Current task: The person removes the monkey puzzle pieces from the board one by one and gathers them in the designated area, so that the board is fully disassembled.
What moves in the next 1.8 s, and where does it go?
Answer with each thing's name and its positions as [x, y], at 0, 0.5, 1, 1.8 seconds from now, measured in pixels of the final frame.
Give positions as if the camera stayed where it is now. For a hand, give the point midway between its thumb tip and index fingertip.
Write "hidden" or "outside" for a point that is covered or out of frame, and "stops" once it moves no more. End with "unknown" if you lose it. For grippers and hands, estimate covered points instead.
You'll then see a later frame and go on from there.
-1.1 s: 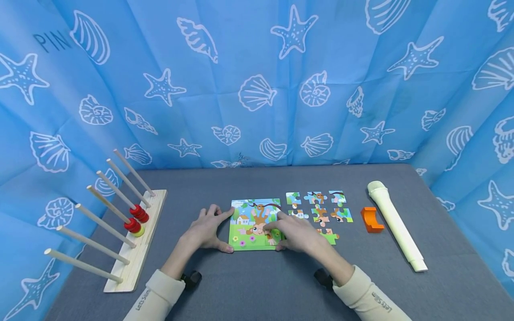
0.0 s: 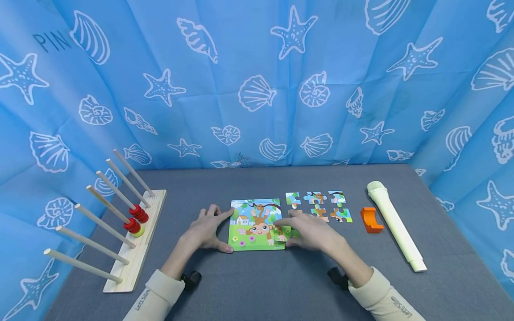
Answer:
green corner puzzle piece: [283, 234] [311, 231] [344, 231] [349, 236]
right hand: [286, 237] [313, 236] [344, 236] [348, 239]

